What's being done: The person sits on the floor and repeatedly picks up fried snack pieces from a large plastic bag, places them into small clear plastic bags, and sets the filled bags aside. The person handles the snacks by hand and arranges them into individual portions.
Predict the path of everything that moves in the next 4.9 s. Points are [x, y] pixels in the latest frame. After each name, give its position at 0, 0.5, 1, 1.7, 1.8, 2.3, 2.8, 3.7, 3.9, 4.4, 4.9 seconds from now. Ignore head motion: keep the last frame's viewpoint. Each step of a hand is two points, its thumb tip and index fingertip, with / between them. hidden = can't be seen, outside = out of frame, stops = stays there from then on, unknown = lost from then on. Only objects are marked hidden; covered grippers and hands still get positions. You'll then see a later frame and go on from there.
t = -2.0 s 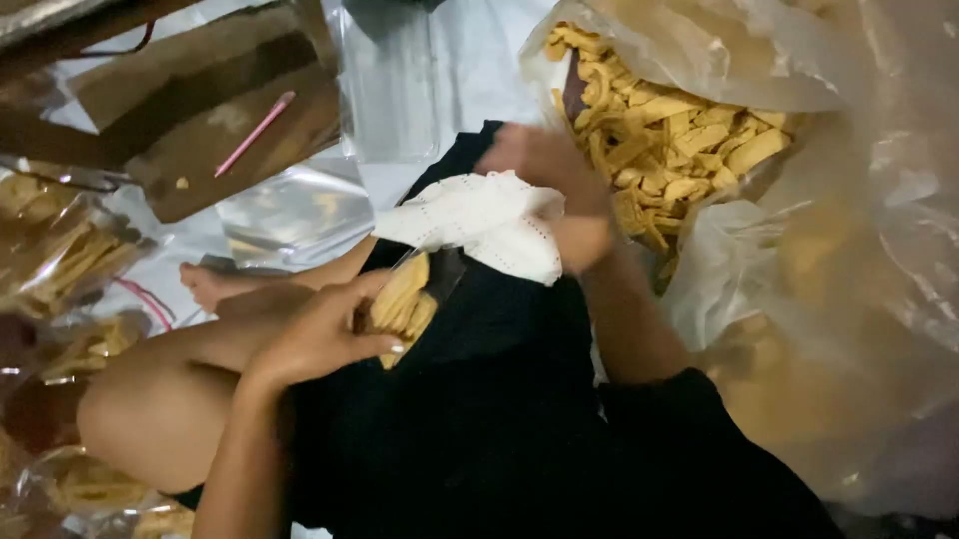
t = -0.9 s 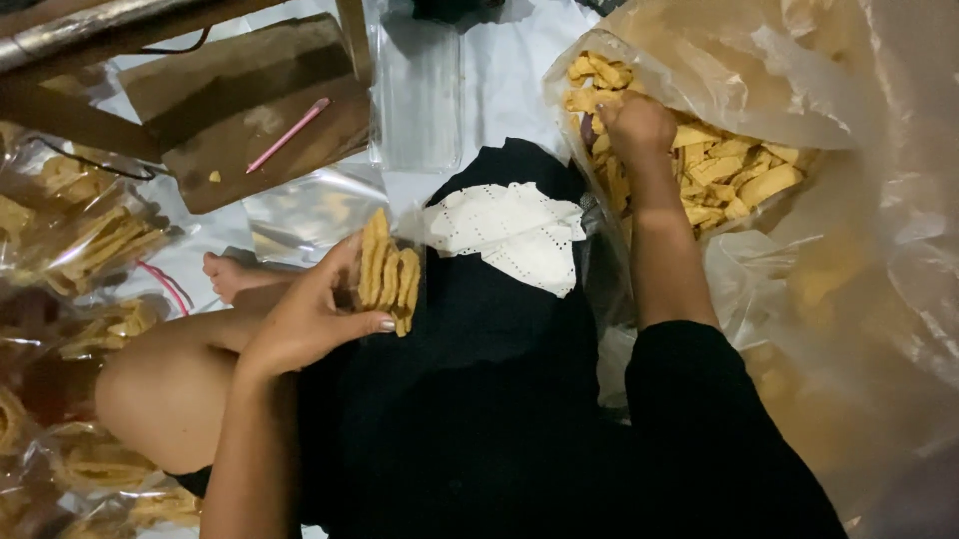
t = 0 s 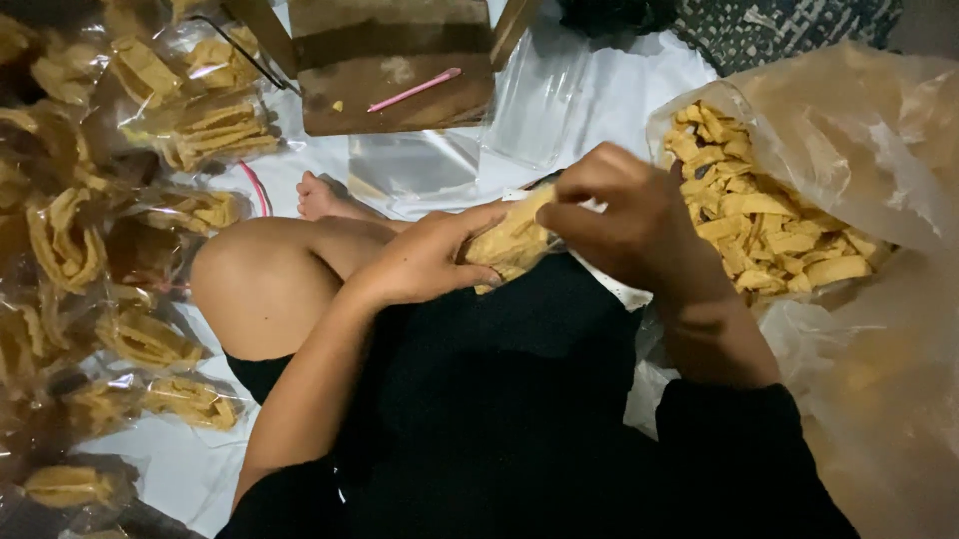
small clear plastic snack bag: [509, 243] [511, 216] [457, 204] [423, 123] [421, 113] [429, 78] [407, 32] [397, 10] outside [453, 124] hidden
small fried snack piece: [535, 210] [500, 199] [442, 194] hidden hidden hidden [397, 19] outside [399, 26] [437, 118] hidden
left hand: [498, 282]/[521, 200] [510, 262]/[510, 153] [452, 219]/[420, 157] [372, 108]/[367, 117] [371, 106]/[396, 110] [389, 82]/[387, 85] outside outside outside [385, 119]/[351, 40] [430, 148]/[434, 130]
right hand: [543, 202]/[546, 221] [621, 172]/[688, 101] [510, 190]/[501, 199] [494, 120]/[473, 116] [487, 92]/[474, 101] [475, 71]/[472, 83] outside outside outside [439, 182]/[480, 101] [639, 197]/[665, 97]

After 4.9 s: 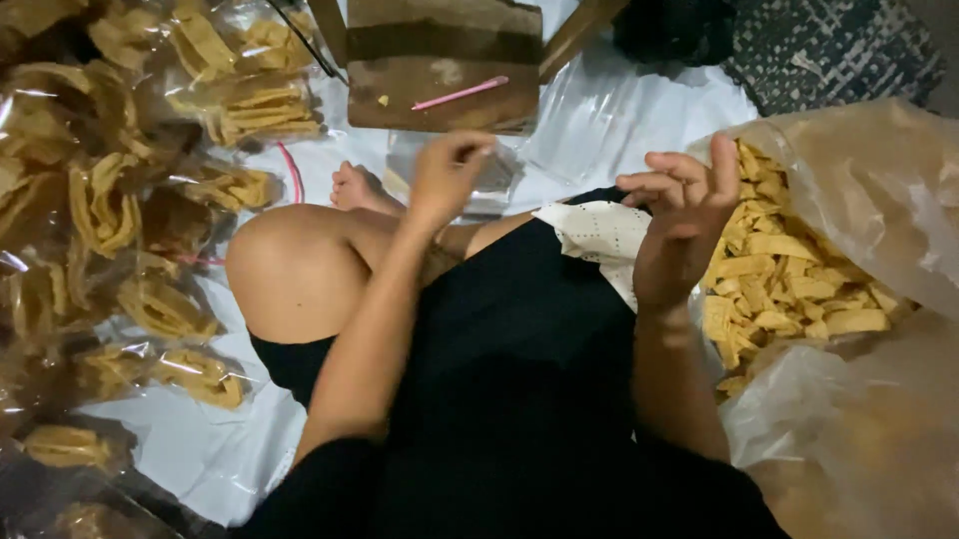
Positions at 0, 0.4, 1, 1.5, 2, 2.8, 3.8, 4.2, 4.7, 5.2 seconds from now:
small clear plastic snack bag: hidden [469, 162] [578, 283] [625, 345] [612, 326] [606, 325] [607, 292] [608, 273] [599, 284] [585, 300]
bunch of fried snack strips: hidden hidden hidden hidden hidden [808, 250] [635, 270] [615, 257] [614, 271] [588, 292]
wide curved fried snack strip: hidden hidden hidden hidden hidden hidden hidden hidden [789, 226] [654, 275]
left hand: [477, 160]/[484, 143] [467, 159]/[470, 161] [579, 248]/[583, 246] [625, 320]/[617, 312] [600, 295]/[600, 290] [604, 292]/[605, 291] [606, 325]/[628, 222] [607, 302]/[605, 241] [600, 310]/[612, 247] [600, 323]/[614, 259]
right hand: [694, 240]/[726, 144] [717, 257]/[722, 204] [597, 280]/[601, 256] [643, 308]/[643, 310] [730, 246]/[735, 248] [790, 256]/[797, 269] [633, 277]/[666, 238] [752, 210]/[754, 200] [807, 237]/[815, 235] [702, 246]/[695, 243]

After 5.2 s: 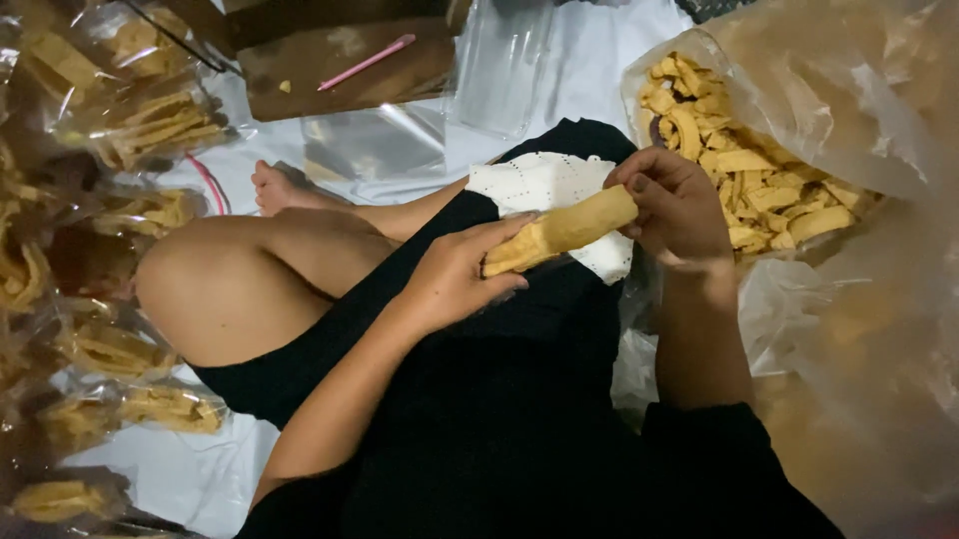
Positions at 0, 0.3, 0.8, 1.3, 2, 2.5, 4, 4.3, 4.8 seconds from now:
small clear plastic snack bag: [512, 260] [518, 261] [525, 255] [532, 273] [580, 276] [524, 238] [362, 219] [372, 189] [376, 209]
white cloth with dotted zigzag pattern: [557, 195] [557, 195] [557, 195] [557, 195] [557, 195] [557, 195] [741, 61] [675, 45] [719, 67]
bunch of fried snack strips: [514, 252] [518, 252] [528, 255] [538, 282] [568, 305] [532, 256] [376, 249] [387, 220] [390, 243]
wide curved fried snack strip: [587, 219] [589, 206] [539, 227] [536, 234] [576, 269] [521, 224] [353, 231] [363, 201] [368, 221]
left hand: [533, 282]/[534, 212] [528, 279]/[532, 205] [527, 278]/[529, 199] [547, 265]/[548, 192] [572, 309]/[595, 237] [528, 277]/[525, 186] [384, 253]/[350, 198] [394, 242]/[360, 189] [397, 245]/[357, 183]
right hand: [630, 179]/[623, 177] [629, 171]/[622, 167] [578, 189]/[572, 182] [560, 238]/[548, 217] [639, 254]/[619, 254] [680, 98]/[677, 104] [785, 24]/[792, 6] [778, 26]/[759, 14] unknown

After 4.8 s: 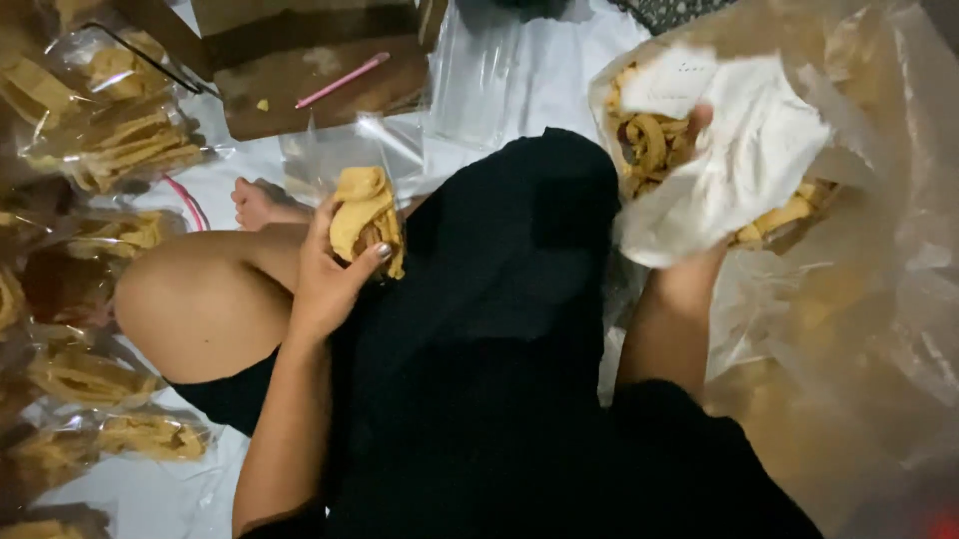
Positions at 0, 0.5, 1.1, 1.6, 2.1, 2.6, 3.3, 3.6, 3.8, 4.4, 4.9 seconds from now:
small clear plastic snack bag: [364, 207] [371, 208] [390, 218] [434, 250] [403, 201] [363, 120] [326, 41] [317, 20] [313, 12] [313, 12] [291, 59]
white cloth with dotted zigzag pattern: [680, 61] [720, 79] [553, 205] stops
bunch of fried snack strips: [379, 240] [385, 238] [403, 238] hidden hidden hidden [339, 73] [329, 57] [325, 51] [323, 52] hidden
wide curved fried snack strip: [357, 219] [360, 219] [380, 225] hidden hidden hidden [330, 43] [319, 20] [314, 10] [310, 9] hidden
left hand: [386, 241]/[344, 183] [390, 248]/[349, 187] [413, 258]/[377, 189] [419, 281]/[413, 240] [342, 191]/[346, 222] [321, 135]/[325, 116] outside outside outside outside [185, 21]/[180, 35]

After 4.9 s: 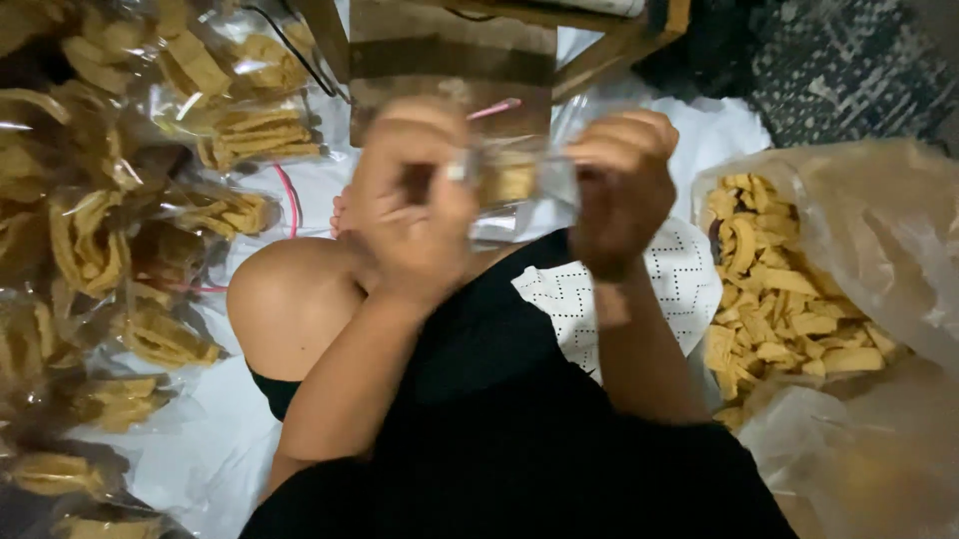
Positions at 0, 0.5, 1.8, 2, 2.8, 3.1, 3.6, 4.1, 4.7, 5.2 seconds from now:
small clear plastic snack bag: [512, 180] [493, 282] hidden hidden hidden hidden hidden hidden hidden hidden
small clear plastic snack bag: hidden hidden [550, 328] [587, 374] [610, 397] [600, 404] [590, 403] [587, 409] [578, 404] [560, 383]
bunch of curled fried snack strips: hidden hidden hidden hidden hidden hidden hidden [716, 268] [706, 252] [682, 336]
left hand: [449, 145]/[446, 163] [489, 305]/[403, 242] [557, 288]/[563, 286] [602, 363]/[620, 332] [612, 372]/[609, 360] [613, 364]/[614, 349] [595, 369]/[596, 352] [596, 358]/[603, 343] [589, 353]/[593, 342] [589, 356]/[590, 359]
right hand: [607, 147]/[583, 150] [538, 369]/[570, 226] [574, 331]/[594, 281] [613, 350]/[620, 351] [752, 241]/[759, 219] [745, 277]/[767, 252] [687, 262]/[713, 247] [705, 279]/[729, 258] [686, 266]/[713, 255] [717, 329]/[716, 313]

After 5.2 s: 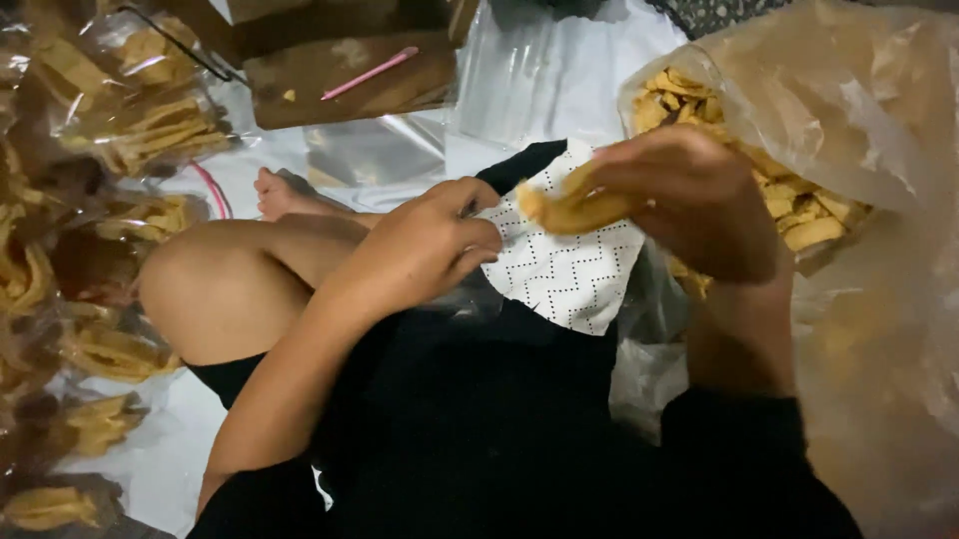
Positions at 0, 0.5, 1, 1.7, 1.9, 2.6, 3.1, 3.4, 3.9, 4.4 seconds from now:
small clear plastic snack bag: [468, 281] [437, 304] [460, 283] [497, 230] [496, 212] [498, 257] [485, 237] [480, 225] [475, 218] [468, 272]
bunch of curled fried snack strips: [577, 207] [483, 234] [462, 268] [493, 234] [494, 214] [491, 262] [488, 249] [484, 236] [476, 227] [459, 282]
short fried snack strip: hidden hidden hidden hidden hidden [519, 235] [472, 233] [466, 222] [461, 217] hidden
curved fried snack strip: hidden hidden hidden hidden hidden hidden hidden hidden [689, 138] [499, 236]
left hand: [490, 248]/[493, 252] [466, 272]/[473, 273] [492, 250]/[499, 253] [497, 290]/[505, 205] [493, 259]/[495, 179] [497, 295]/[515, 216] [489, 277]/[482, 212] [487, 274]/[474, 204] [482, 269]/[468, 183] [476, 310]/[475, 230]
right hand: [611, 192]/[599, 171] [517, 259]/[479, 229] [490, 289]/[493, 252] [643, 165]/[650, 128] [668, 156]/[665, 145] [529, 225]/[535, 211] [681, 126]/[676, 127] [681, 97]/[684, 94] [740, 153]/[714, 150] [511, 222]/[502, 193]

